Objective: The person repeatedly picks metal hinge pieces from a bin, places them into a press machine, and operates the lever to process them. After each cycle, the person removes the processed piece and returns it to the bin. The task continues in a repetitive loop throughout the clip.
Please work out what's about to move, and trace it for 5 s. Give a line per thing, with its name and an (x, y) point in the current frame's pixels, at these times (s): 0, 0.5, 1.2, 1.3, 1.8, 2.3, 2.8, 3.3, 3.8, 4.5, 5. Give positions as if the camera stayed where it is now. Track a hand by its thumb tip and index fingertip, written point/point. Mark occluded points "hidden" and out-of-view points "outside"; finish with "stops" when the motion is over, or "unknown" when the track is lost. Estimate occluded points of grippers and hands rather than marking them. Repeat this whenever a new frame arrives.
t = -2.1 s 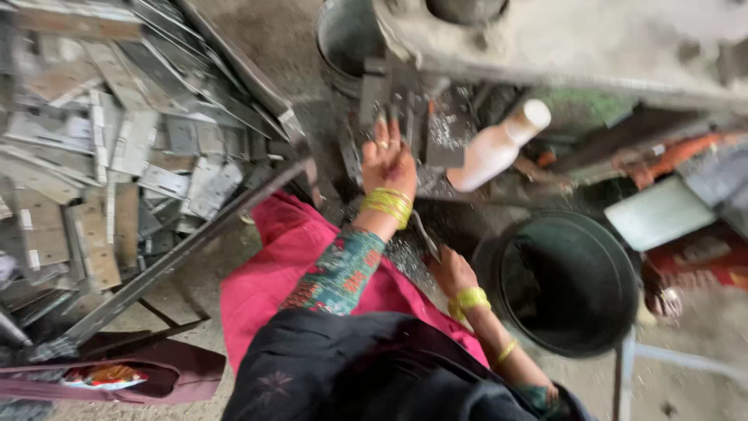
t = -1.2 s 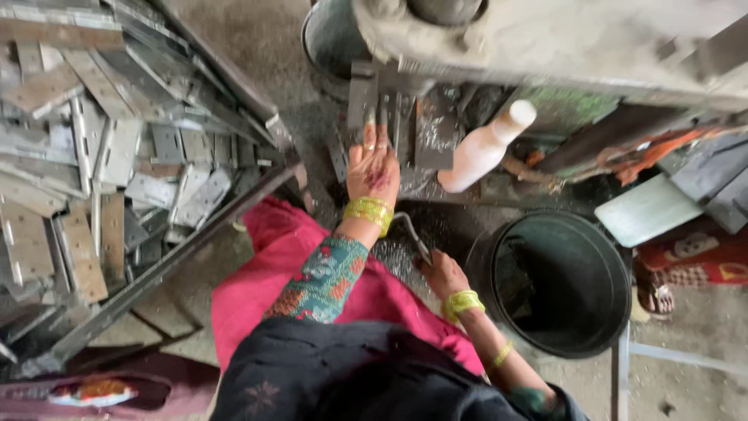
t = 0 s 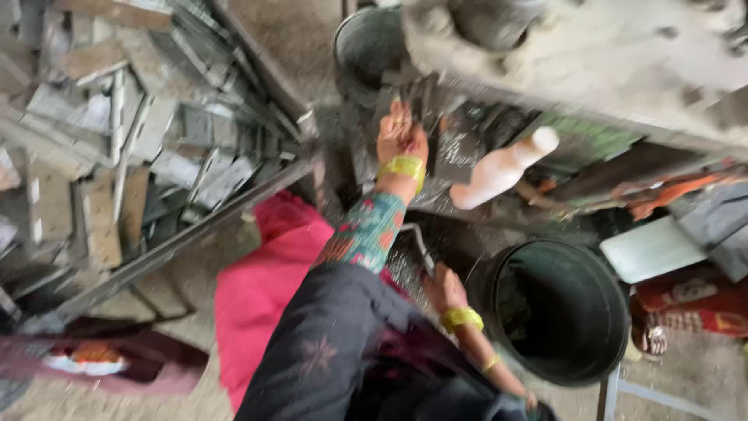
bent metal press lever: (423, 250) (433, 250) (432, 248) (434, 251) (435, 257) (453, 259) (453, 259) (440, 233) (431, 234) (431, 246) (425, 253)
steel hinge: hidden hidden hidden hidden (278, 156) (314, 197) (395, 256) (405, 162) (409, 137) (411, 125) (406, 114)
left hand: (408, 133)/(402, 118) (403, 141)/(401, 124) (290, 156)/(291, 138) (289, 156)/(293, 140) (287, 162)/(301, 148) (286, 203)/(301, 177) (386, 255)/(395, 239) (401, 174)/(397, 160) (411, 183)/(410, 169) (410, 156)/(403, 144) (416, 154)/(414, 152)
right hand: (424, 276)/(435, 275) (432, 278)/(444, 277) (454, 248)/(462, 240) (455, 251)/(463, 244) (454, 265)/(458, 256) (412, 278)/(398, 249) (398, 276)/(389, 260) (446, 233)/(458, 209) (434, 260)/(449, 245) (432, 268)/(444, 268) (425, 276)/(437, 277)

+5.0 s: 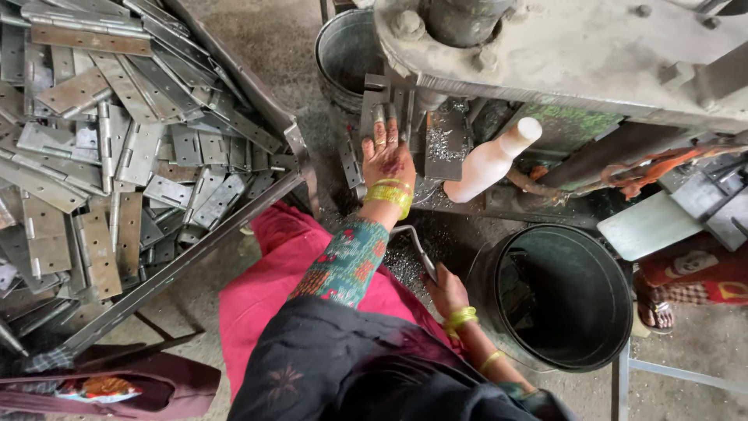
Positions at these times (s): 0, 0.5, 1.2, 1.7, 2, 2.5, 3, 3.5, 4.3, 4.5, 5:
bent metal press lever: (422, 251) (423, 256) (428, 241) (426, 230) (429, 240) (420, 243) (419, 246) (422, 248) (433, 244) stops
steel hinge: (392, 113) (392, 104) (409, 115) (401, 140) (400, 125) (385, 123) (391, 122) (389, 115) (242, 154) hidden hidden
left hand: (405, 153)/(403, 151) (379, 132)/(370, 115) (425, 165)/(431, 148) (397, 184)/(393, 169) (408, 166)/(406, 148) (400, 169)/(398, 156) (399, 160)/(396, 145) (399, 151)/(399, 145) (264, 172)/(254, 152) (234, 126)/(229, 112) (230, 163)/(232, 146)
right hand: (424, 275)/(436, 275) (422, 278)/(436, 275) (444, 243)/(463, 221) (431, 247)/(446, 227) (431, 263)/(445, 256) (423, 267)/(435, 272) (423, 268)/(434, 269) (420, 270)/(435, 273) (459, 249)/(470, 233) (461, 247)/(470, 230) (454, 245)/(461, 234)

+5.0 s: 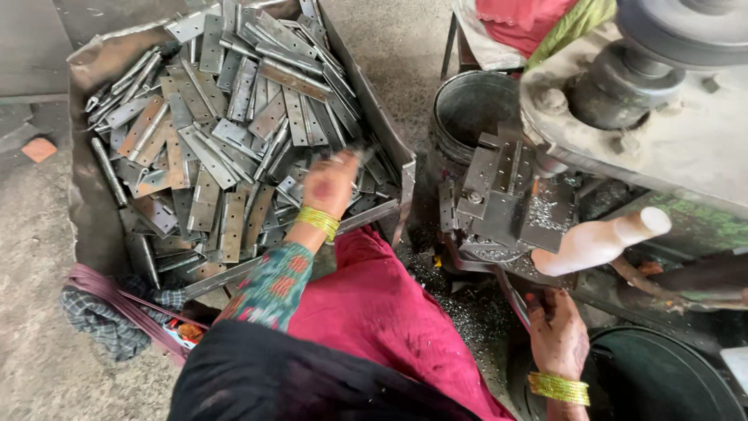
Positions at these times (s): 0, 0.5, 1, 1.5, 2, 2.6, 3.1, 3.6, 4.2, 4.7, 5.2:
bent metal press lever: (512, 297) (506, 279) (509, 275) (513, 296) (507, 292) (496, 297) (498, 295) (501, 294) (495, 298) (503, 305) (503, 301)
steel hinge: (356, 161) (494, 216) (501, 191) (502, 210) (495, 200) (498, 191) (494, 187) (500, 181) (501, 166) (498, 158) (497, 177)
left hand: (343, 171)/(349, 157) (479, 243)/(492, 227) (488, 229)/(489, 210) (490, 238)/(490, 214) (488, 222)/(491, 208) (493, 226)/(493, 209) (490, 223)/(490, 213) (493, 217)/(492, 202) (494, 196)/(496, 194) (504, 190)/(502, 182) (488, 235)/(501, 222)
right hand: (535, 303)/(544, 293) (527, 296)/(531, 282) (518, 295)/(533, 281) (504, 314)/(523, 305) (506, 312)/(520, 302) (493, 323)/(503, 326) (493, 320)/(507, 328) (494, 320)/(502, 322) (488, 323)/(502, 329) (498, 332)/(514, 331) (522, 302)/(534, 291)

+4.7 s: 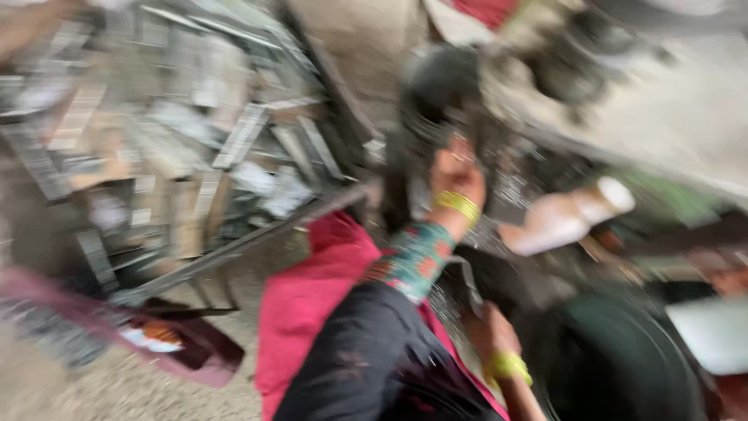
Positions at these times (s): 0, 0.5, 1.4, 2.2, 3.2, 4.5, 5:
bent metal press lever: (470, 283) (469, 281) (466, 270) (469, 273) (462, 280) (469, 252) (468, 260)
steel hinge: (460, 138) (459, 158) (456, 146) (461, 142) (445, 158) hidden hidden
left hand: (468, 170)/(465, 161) (453, 216)/(465, 203) (460, 184)/(457, 175) (461, 178)/(460, 164) (443, 189)/(444, 166) (419, 199)/(426, 189) (456, 207)/(457, 200)
right hand: (466, 309)/(481, 307) (487, 280)/(498, 269) (464, 294)/(479, 294) (464, 300)/(476, 305) (459, 307)/(470, 307) (491, 273)/(498, 260) (475, 285)/(490, 276)

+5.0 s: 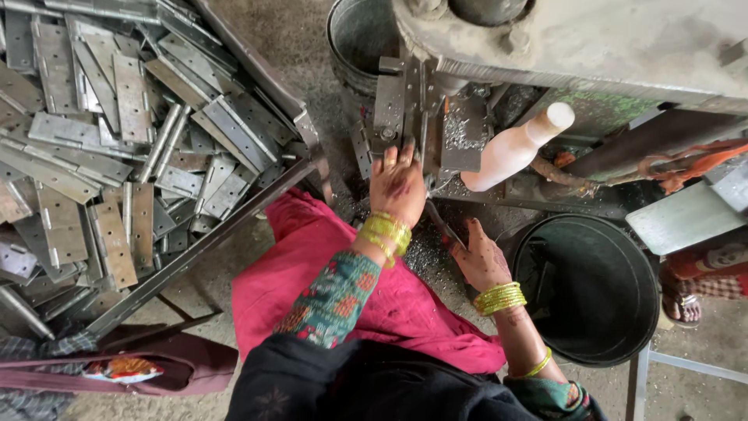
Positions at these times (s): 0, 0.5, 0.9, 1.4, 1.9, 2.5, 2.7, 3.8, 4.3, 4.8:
bent metal press lever: (441, 223) (437, 233) (441, 230) (439, 228) (434, 240) (441, 236) (449, 236) stops
steel hinge: (411, 138) (408, 128) (409, 144) (407, 122) (407, 100) (404, 91) (419, 95) (429, 111) (417, 146) (426, 134)
left hand: (417, 173)/(417, 165) (415, 171)/(410, 158) (405, 174)/(401, 162) (414, 154)/(413, 140) (413, 134)/(410, 120) (418, 122)/(412, 107) (422, 131)/(416, 116) (431, 177)/(434, 160) (422, 178)/(421, 162) (429, 167)/(422, 150)
right hand: (451, 246)/(464, 234) (442, 256)/(455, 257) (445, 256)/(456, 251) (441, 260)/(454, 259) (438, 261)/(451, 264) (445, 266)/(457, 266) (454, 265)/(463, 263) (467, 248)/(481, 228) (452, 250)/(467, 237) (452, 253)/(464, 236)

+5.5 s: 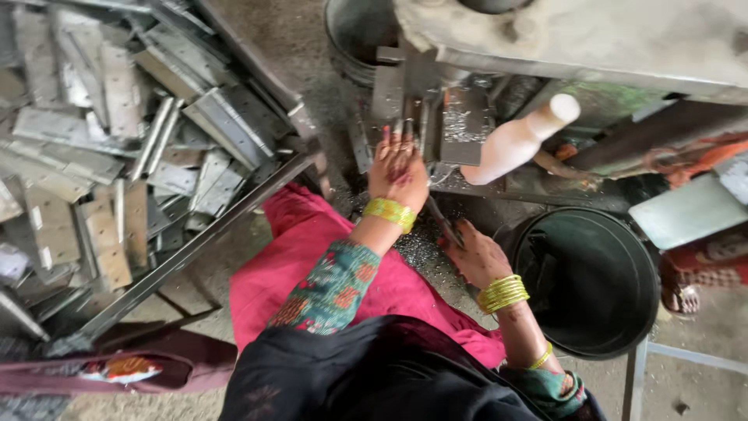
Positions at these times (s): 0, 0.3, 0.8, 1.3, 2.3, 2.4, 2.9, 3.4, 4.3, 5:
bent metal press lever: (442, 221) (440, 235) (441, 237) (443, 231) (443, 227) (447, 230) (452, 222) (447, 224) (441, 209) (445, 216)
steel hinge: (408, 129) (414, 125) (416, 112) (422, 88) (388, 132) (332, 164) (216, 97) hidden hidden hidden
steel hinge: hidden hidden hidden hidden hidden hidden hidden hidden (369, 157) (415, 128)
left hand: (417, 161)/(413, 140) (420, 163)/(414, 142) (426, 143)/(419, 125) (427, 127)/(424, 108) (389, 152)/(385, 129) (339, 173)/(333, 150) (239, 108)/(223, 88) (241, 117)/(220, 91) (340, 158)/(342, 133) (421, 155)/(419, 141)
right hand: (448, 244)/(458, 226) (444, 254)/(452, 255) (439, 254)/(456, 256) (441, 257)/(455, 257) (456, 248)/(473, 236) (470, 235)/(485, 219) (478, 226)/(486, 207) (467, 225)/(476, 205) (459, 222)/(465, 210) (453, 238)/(468, 214)

